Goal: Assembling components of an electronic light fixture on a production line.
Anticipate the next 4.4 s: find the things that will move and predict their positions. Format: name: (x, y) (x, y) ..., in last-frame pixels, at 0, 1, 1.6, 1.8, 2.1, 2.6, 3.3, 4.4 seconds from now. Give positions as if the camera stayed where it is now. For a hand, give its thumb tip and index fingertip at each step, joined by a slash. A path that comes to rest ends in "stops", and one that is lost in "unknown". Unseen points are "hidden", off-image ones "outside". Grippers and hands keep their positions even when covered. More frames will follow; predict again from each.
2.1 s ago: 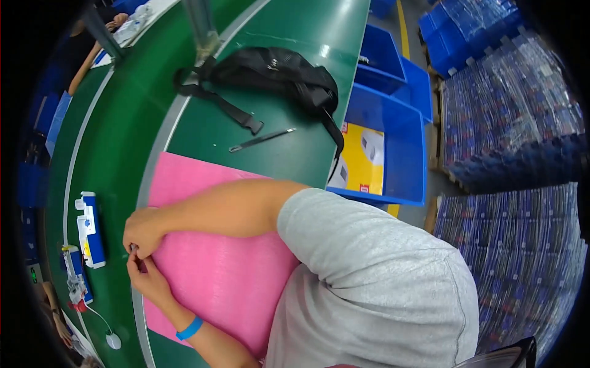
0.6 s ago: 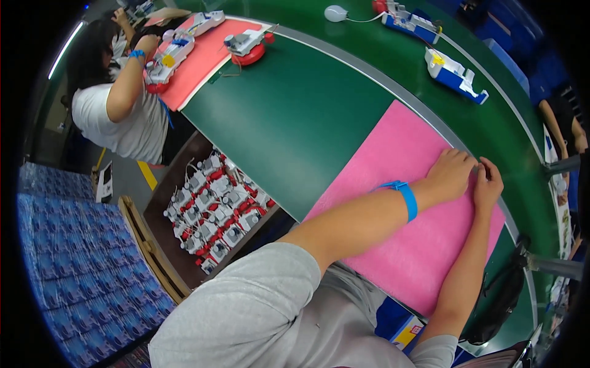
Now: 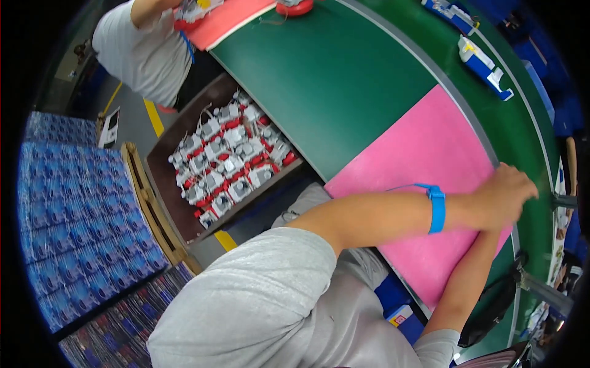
white and red fixture assembly: (262, 175) (276, 180) (277, 173) (271, 175) (253, 171) (241, 91) (353, 48) (349, 46)
left hand: (522, 213)/(533, 204) (271, 189)/(284, 176) (275, 184)/(280, 172) (270, 184)/(273, 171) (248, 171)/(251, 160) (236, 95)/(233, 67) (359, 20)/outside (292, 150)/(287, 133)
right hand: (509, 182)/(509, 175) (512, 201)/(513, 196) stops

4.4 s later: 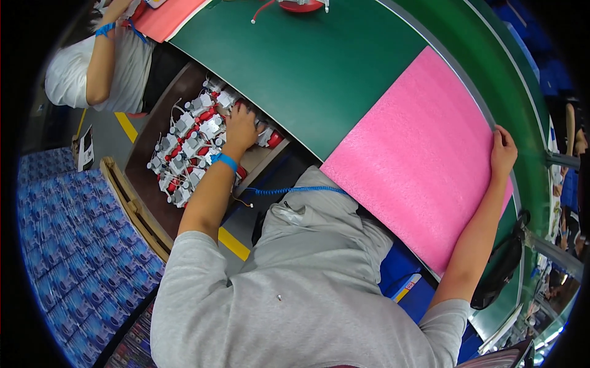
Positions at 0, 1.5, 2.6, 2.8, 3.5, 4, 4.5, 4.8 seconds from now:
white and red fixture assembly: (267, 137) (244, 129) (406, 41) (380, 23) (369, 17) stops
left hand: (263, 125)/(254, 110) (237, 123)/(228, 116) (418, 21)/outside (401, 10)/outside outside (231, 142)/(222, 117) (238, 142)/(242, 122) (238, 145)/(246, 122)

